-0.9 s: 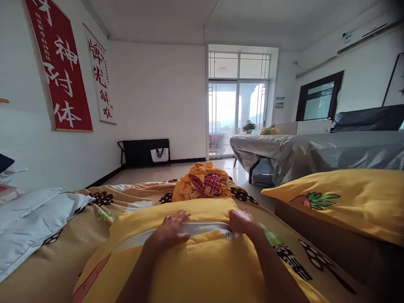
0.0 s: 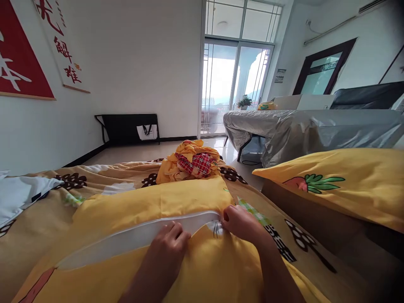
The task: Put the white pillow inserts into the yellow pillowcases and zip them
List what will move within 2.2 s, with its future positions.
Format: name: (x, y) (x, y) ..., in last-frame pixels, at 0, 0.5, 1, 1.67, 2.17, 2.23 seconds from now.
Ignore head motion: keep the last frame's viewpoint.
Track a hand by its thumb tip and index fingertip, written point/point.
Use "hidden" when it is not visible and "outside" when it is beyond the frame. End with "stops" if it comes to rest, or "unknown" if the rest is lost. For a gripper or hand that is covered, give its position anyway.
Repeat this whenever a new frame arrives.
left hand: (182, 239)/(188, 244) (176, 254)/(185, 258) (151, 265)/(164, 259) (152, 254)/(161, 258) (151, 254)/(156, 266) (152, 254)/(154, 268)
right hand: (226, 221)/(226, 226) (218, 228)/(212, 234) (219, 231)/(213, 236) (191, 236)/(197, 241) (194, 247)/(193, 249) (198, 243)/(196, 246)

